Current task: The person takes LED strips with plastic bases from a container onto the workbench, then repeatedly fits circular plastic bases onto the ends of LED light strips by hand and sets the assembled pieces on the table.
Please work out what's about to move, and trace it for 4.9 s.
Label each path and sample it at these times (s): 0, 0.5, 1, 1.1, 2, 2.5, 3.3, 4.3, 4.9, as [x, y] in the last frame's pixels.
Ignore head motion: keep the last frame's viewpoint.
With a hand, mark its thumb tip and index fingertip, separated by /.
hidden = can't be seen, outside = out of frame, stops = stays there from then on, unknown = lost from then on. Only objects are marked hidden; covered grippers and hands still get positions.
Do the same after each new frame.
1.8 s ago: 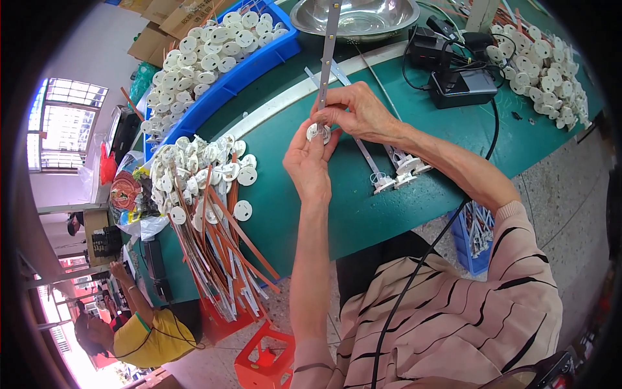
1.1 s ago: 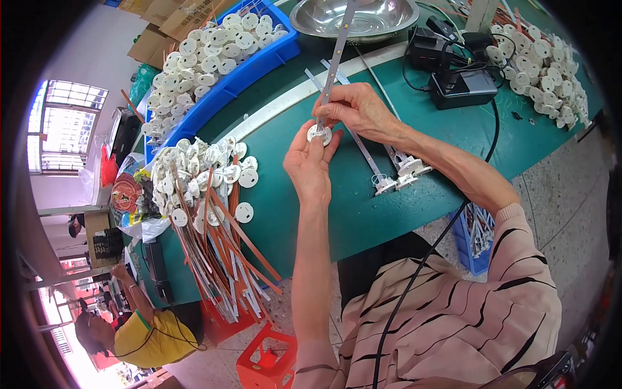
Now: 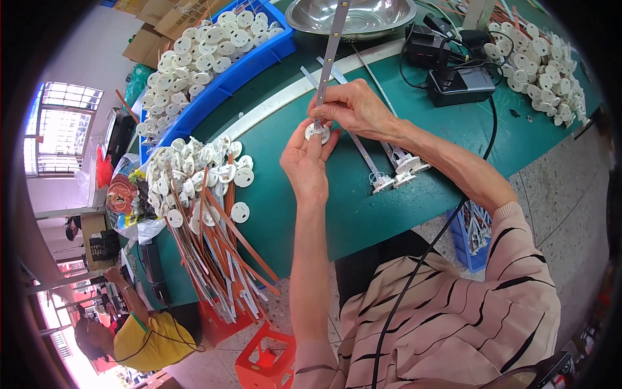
LED strip with round white base: [329, 60] [325, 61] [309, 63] [303, 65] [297, 62] [304, 67] [309, 60] [296, 63] [341, 90]
left hand: [316, 131]/[314, 117] [316, 131]/[314, 118] [315, 134]/[314, 121] [315, 134]/[314, 121] [315, 133]/[314, 119] [315, 136]/[313, 121] [312, 133]/[315, 123] [309, 135]/[313, 124] [301, 129]/[307, 118]
right hand: [315, 112]/[315, 113] [315, 116]/[315, 118] [311, 117]/[313, 119] [312, 118]/[314, 121] [311, 118]/[316, 118] [312, 119]/[316, 120] [313, 117]/[316, 118] [310, 120]/[313, 121] [364, 134]/[361, 119]

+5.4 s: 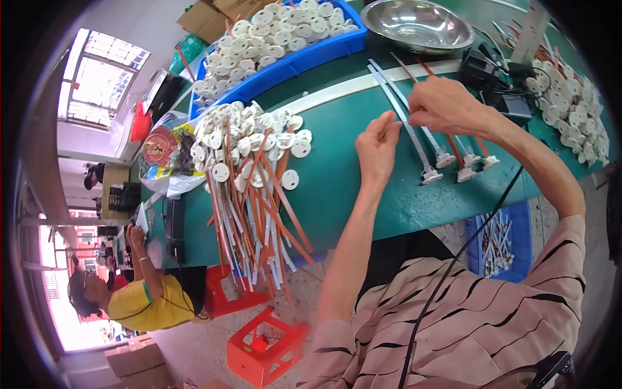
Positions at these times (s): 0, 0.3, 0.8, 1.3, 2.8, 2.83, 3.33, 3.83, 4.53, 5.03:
LED strip with round white base: hidden [260, 154] [271, 160] [351, 18] [406, 50] [405, 49] [403, 46] [393, 47] [399, 55] [416, 64]
left hand: [393, 123]/[390, 114] [397, 129]/[396, 131] [394, 130]/[390, 122] [387, 127]/[377, 106] [391, 128]/[382, 108] [390, 128]/[382, 108] [376, 120]/[378, 103] [384, 123]/[381, 107] [390, 126]/[386, 110] [389, 125]/[384, 115]
right hand: [416, 120]/[425, 114] [299, 130]/[283, 123] [295, 126]/[290, 125] [392, 80]/[395, 82] [385, 106]/[390, 103] [385, 105]/[390, 103] [384, 102]/[389, 101] [379, 102]/[384, 101] [384, 108]/[391, 109] [388, 107]/[388, 112]

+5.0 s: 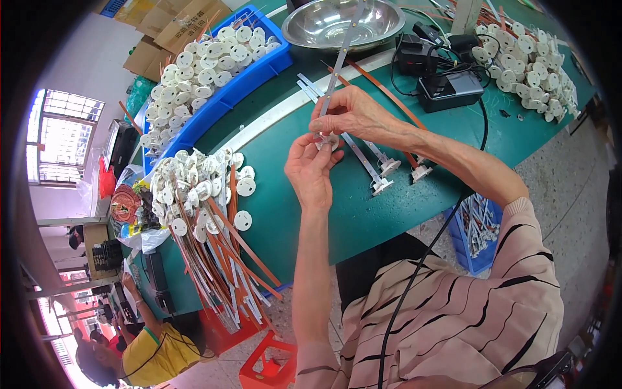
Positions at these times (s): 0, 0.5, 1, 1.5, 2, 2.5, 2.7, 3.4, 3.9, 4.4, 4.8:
LED strip with round white base: [336, 73] [332, 70] [327, 71] [328, 72] [326, 73] [341, 77] [335, 77] [322, 71] [326, 76] [326, 81] [321, 64]
right hand: [315, 128]/[318, 133] [318, 129]/[324, 130] [322, 133]/[330, 130] [327, 134]/[333, 131] [327, 138]/[334, 133] [329, 140]/[336, 136] [329, 140]/[336, 136] [329, 139]/[334, 134] [329, 134]/[334, 134] stops

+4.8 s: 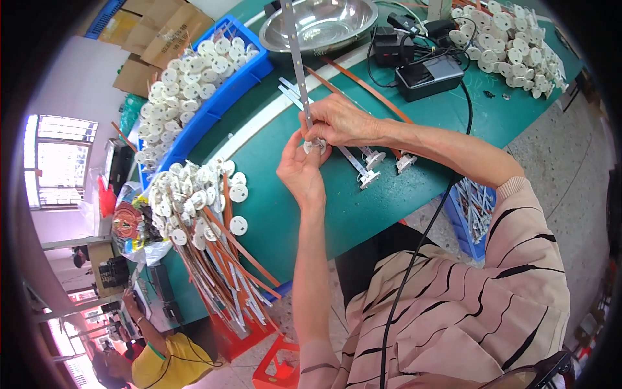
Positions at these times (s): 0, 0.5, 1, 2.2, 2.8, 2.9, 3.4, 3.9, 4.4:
LED strip with round white base: [297, 68] [307, 74] [339, 103] stops
LED strip with round white base: hidden hidden hidden [191, 228] [232, 155] [246, 148] [247, 263] [280, 278] [253, 86]
left hand: [316, 144]/[303, 130] [294, 142]/[284, 129] [319, 134]/[310, 122] [324, 144]/[312, 125] [313, 134]/[311, 122] [310, 134]/[307, 123] [313, 140]/[303, 126] [319, 151]/[305, 127] [313, 155]/[297, 127]
right hand: [313, 133]/[314, 133] [337, 122]/[335, 113] [347, 119]/[351, 107] [186, 210]/[184, 209] [254, 118]/[245, 121] [272, 113]/[261, 120] [276, 244]/[271, 234] [319, 240]/[321, 239] [281, 131]/[284, 127]

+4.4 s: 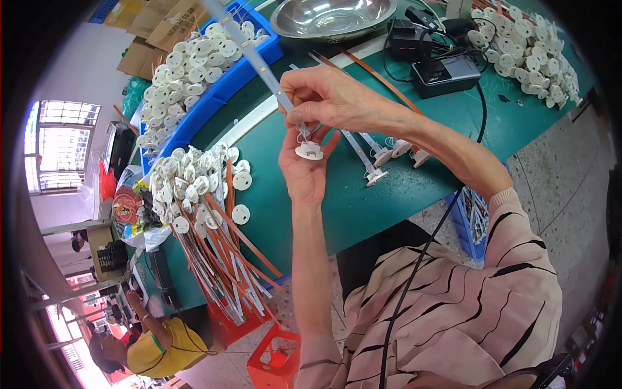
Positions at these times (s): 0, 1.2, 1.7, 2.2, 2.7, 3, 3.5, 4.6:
LED strip with round white base: [262, 70] [298, 65] [300, 63] [300, 62] [309, 62] [295, 64] [285, 69] [307, 61]
left hand: [321, 145]/[306, 115] [310, 137]/[304, 113] [310, 137]/[310, 114] [316, 138]/[312, 113] stops
right hand: [290, 119]/[293, 115] [306, 118]/[309, 113] [308, 119]/[310, 114] [311, 118]/[311, 114] [311, 116]/[312, 113] [310, 116]/[312, 114] [309, 118]/[317, 113] [318, 120]/[320, 115]

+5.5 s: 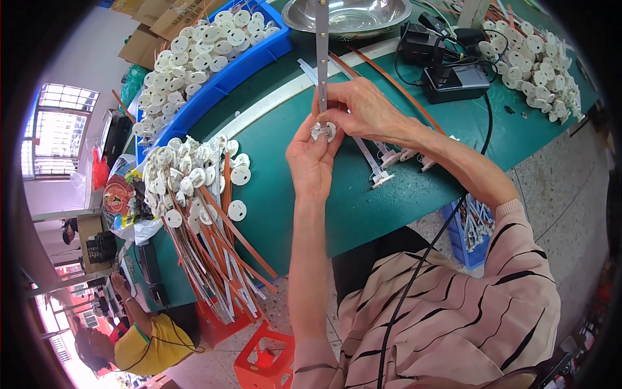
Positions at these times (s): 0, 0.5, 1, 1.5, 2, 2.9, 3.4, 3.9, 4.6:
LED strip with round white base: [322, 56] [329, 56] [319, 58] [287, 64] [294, 63] [305, 66] [303, 67] [291, 55] [365, 83]
left hand: [324, 131]/[321, 111] [323, 129]/[320, 109] [323, 129]/[322, 112] [325, 131]/[322, 114] [328, 133]/[322, 116] [326, 133]/[318, 115] [327, 134]/[320, 116] [324, 134]/[313, 113] [317, 127]/[309, 107]
right hand: [326, 118]/[324, 113] [324, 120]/[323, 116] [326, 119]/[324, 116] [321, 118]/[318, 116] [321, 122]/[318, 119] [322, 124]/[321, 120] [323, 124]/[320, 119] [318, 124]/[315, 118] [403, 128]/[400, 120]

